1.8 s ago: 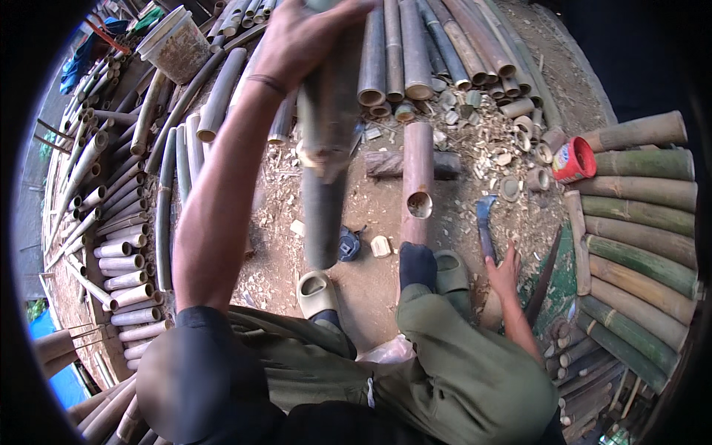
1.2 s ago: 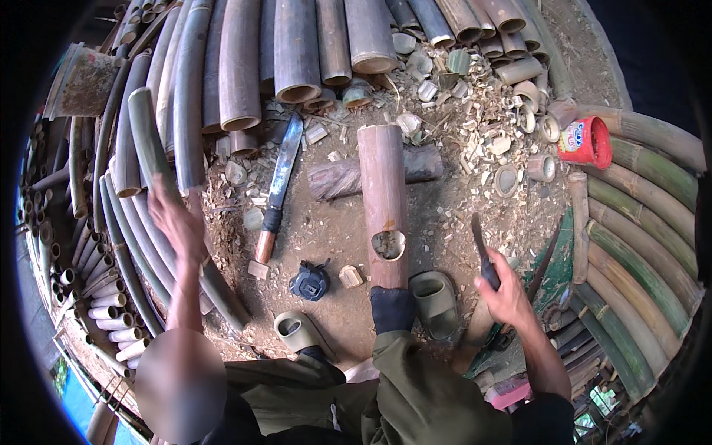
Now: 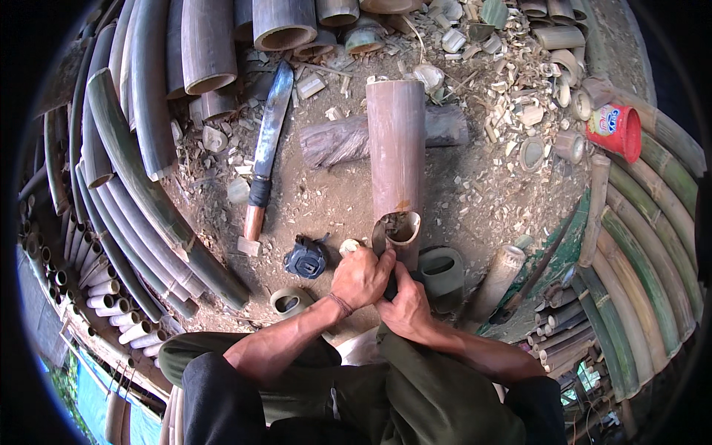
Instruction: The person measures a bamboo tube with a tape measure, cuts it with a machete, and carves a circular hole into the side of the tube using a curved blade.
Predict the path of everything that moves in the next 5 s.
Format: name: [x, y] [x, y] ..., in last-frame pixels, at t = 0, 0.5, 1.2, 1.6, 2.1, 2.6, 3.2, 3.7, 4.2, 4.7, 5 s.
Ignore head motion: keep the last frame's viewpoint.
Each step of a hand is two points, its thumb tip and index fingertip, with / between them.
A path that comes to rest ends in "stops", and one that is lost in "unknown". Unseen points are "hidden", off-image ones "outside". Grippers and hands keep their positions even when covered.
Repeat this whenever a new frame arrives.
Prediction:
curved carving knife with dark handle: [386, 261] [421, 241] [440, 225] [394, 292] [406, 231] [356, 260] [401, 277] [407, 296] [403, 280] [374, 272] [396, 231]
left hand: [390, 254]/[379, 267] [426, 231]/[434, 258] [363, 239]/[407, 250] [373, 331]/[362, 299] [375, 237]/[367, 227] [321, 275]/[328, 256] [370, 309]/[367, 284] [365, 315]/[365, 298] [384, 323]/[378, 296] [372, 301]/[360, 284] [362, 236]/[353, 227]
right hand: [372, 292]/[386, 262] [446, 263]/[445, 245] [407, 259]/[419, 249] [389, 275]/[381, 292] [436, 220]/[411, 218] [389, 255]/[372, 262] [398, 259]/[384, 271] [404, 287]/[392, 285] [402, 266]/[394, 273] [371, 262]/[368, 270] [416, 223]/[399, 216]

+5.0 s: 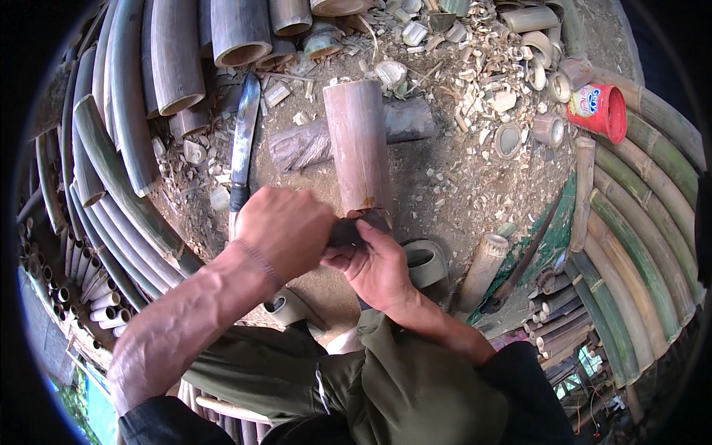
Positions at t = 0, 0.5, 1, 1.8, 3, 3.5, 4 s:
curved carving knife with dark handle: [343, 233] [317, 264] [384, 270] [382, 263] [391, 284] [408, 378] [420, 298]
left hand: [313, 240]/[305, 231] [297, 272]/[294, 264] [395, 309]/[379, 291] [378, 251]/[393, 260] [397, 319]/[403, 290] [404, 398]/[405, 371] [382, 294]/[350, 249]
right hand: [367, 223]/[348, 217] [352, 256]/[329, 256] [373, 269]/[377, 266] [389, 284]/[391, 261] [382, 285]/[396, 279] [422, 362]/[417, 362] [399, 298]/[408, 289]

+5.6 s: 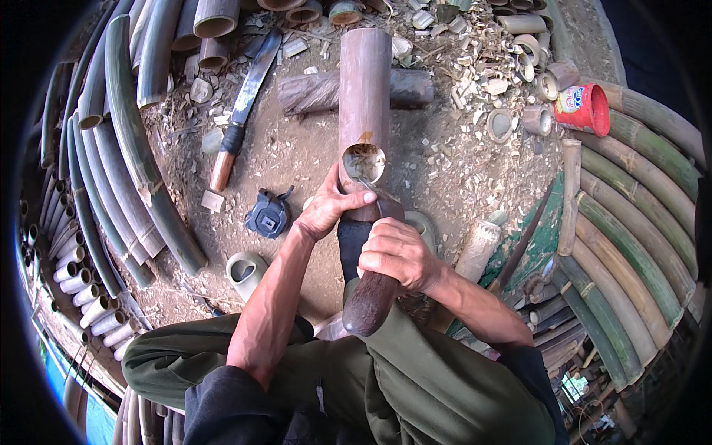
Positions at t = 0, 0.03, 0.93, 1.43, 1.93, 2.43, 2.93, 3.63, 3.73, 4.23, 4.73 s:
long green bamboo pole: [136, 154] [136, 154] [136, 154] [136, 154] [136, 154] [136, 154] [136, 154] [128, 133] [127, 107] [135, 24] hidden
curved carving knife with dark handle: [387, 239] [387, 239] [403, 234] [379, 234] [375, 217] [423, 133] [396, 151] [462, 136] stops
short pale bamboo mallet: [473, 261] [473, 261] [473, 261] [473, 261] [473, 261] [473, 261] [473, 261] [473, 261] [474, 308] [481, 302] [506, 312]
left hand: [372, 196]/[359, 163] [373, 196]/[359, 163] [363, 204]/[353, 169] [351, 196]/[346, 175] [351, 195]/[338, 184] [362, 170]/[343, 184] [303, 207]/[302, 208] [53, 180]/[72, 154] unknown
right hand: [364, 278]/[366, 262] [365, 278]/[364, 263] [379, 269]/[378, 257] [357, 278]/[351, 266] [352, 260]/[350, 251] [373, 125]/[383, 128] [344, 130]/[354, 136] [493, 249]/[522, 221] [486, 300]/[522, 285] [463, 345]/[492, 325] [481, 387]/[508, 351]

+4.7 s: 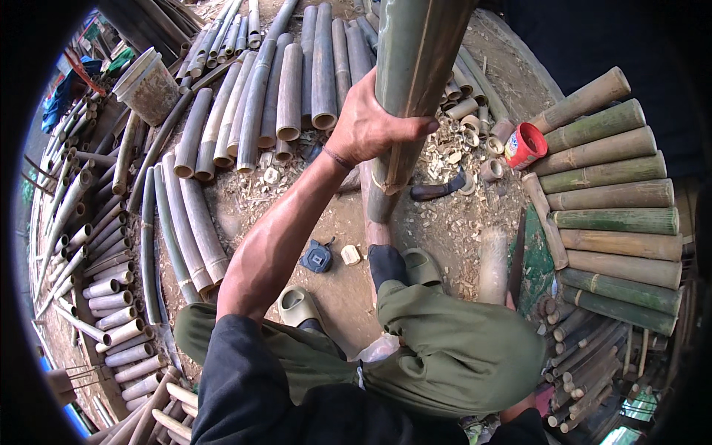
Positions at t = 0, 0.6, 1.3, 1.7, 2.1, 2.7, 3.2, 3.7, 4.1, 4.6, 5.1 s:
long green bamboo pole: [409, 95] [473, 123] [448, 141] [421, 123] [243, 140] [250, 154] [279, 139] stops
curved carving knife with dark handle: [438, 189] [438, 189] [438, 189] [438, 189] [438, 189] [455, 170] [409, 204] [383, 212] [394, 214] [375, 218] [398, 192]
short pale bamboo mallet: [493, 273] hidden [619, 215] [577, 191] [464, 247] [463, 256] stops
left hand: [435, 132]/[414, 77] [442, 212]/[433, 121] [428, 217]/[420, 141] [431, 191]/[414, 119] [249, 70]/[238, 82] [273, 136]/[259, 126] [398, 173]/[413, 178] [383, 175]/[389, 183] [388, 181]/[399, 188] [375, 188]/[371, 194] [388, 165]/[397, 173]

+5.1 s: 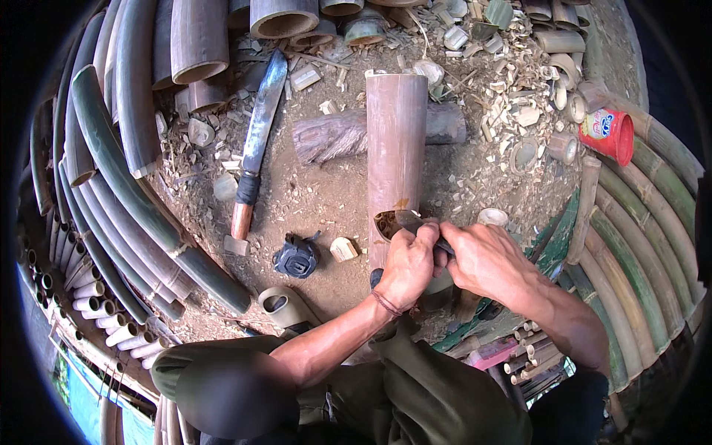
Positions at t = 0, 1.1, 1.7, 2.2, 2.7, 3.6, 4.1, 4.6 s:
curved carving knife with dark handle: [432, 237] [382, 278] [427, 221] [357, 273] [384, 284] [376, 240] [375, 256] [414, 264]
left hand: [430, 225]/[445, 239] [368, 325]/[356, 295] [437, 237]/[430, 230] [339, 294]/[346, 274] [361, 327]/[362, 297] [360, 259]/[352, 248] [360, 282]/[351, 271] [428, 312]/[413, 297]
right hand: [454, 254]/[453, 242] [385, 269]/[376, 287] [462, 223]/[447, 216] [404, 263]/[382, 267] [409, 277]/[392, 276] [416, 232]/[398, 226] [412, 258]/[387, 256] [416, 267]/[415, 266]

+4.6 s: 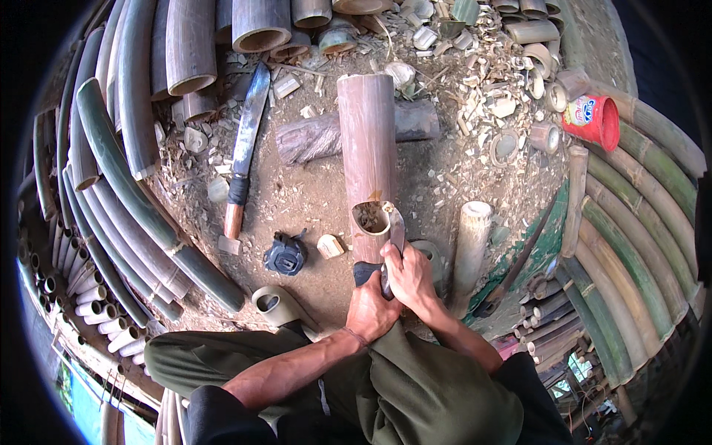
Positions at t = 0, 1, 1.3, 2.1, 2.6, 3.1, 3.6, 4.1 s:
long green bamboo pole: [142, 205] [142, 205] [142, 205] [142, 205] [142, 205] [142, 205] [140, 236] [121, 347]
curved carving knife with dark handle: [392, 254] [380, 248] [381, 253] [369, 257] [401, 240] [372, 188] [476, 185] [497, 259]
left hand: [401, 296]/[386, 282] [382, 237]/[375, 253] [384, 244]/[376, 255] [368, 249]/[366, 260] [399, 231]/[403, 233] [321, 220]/[363, 217] [116, 220]/[116, 221] [102, 389]/[103, 365]
right hand: [385, 250]/[387, 252] [378, 272]/[384, 251] [383, 278]/[387, 245] [366, 278]/[372, 258] [407, 267]/[409, 241] [351, 224]/[358, 222] [470, 199]/[478, 173] [474, 330]/[495, 317]

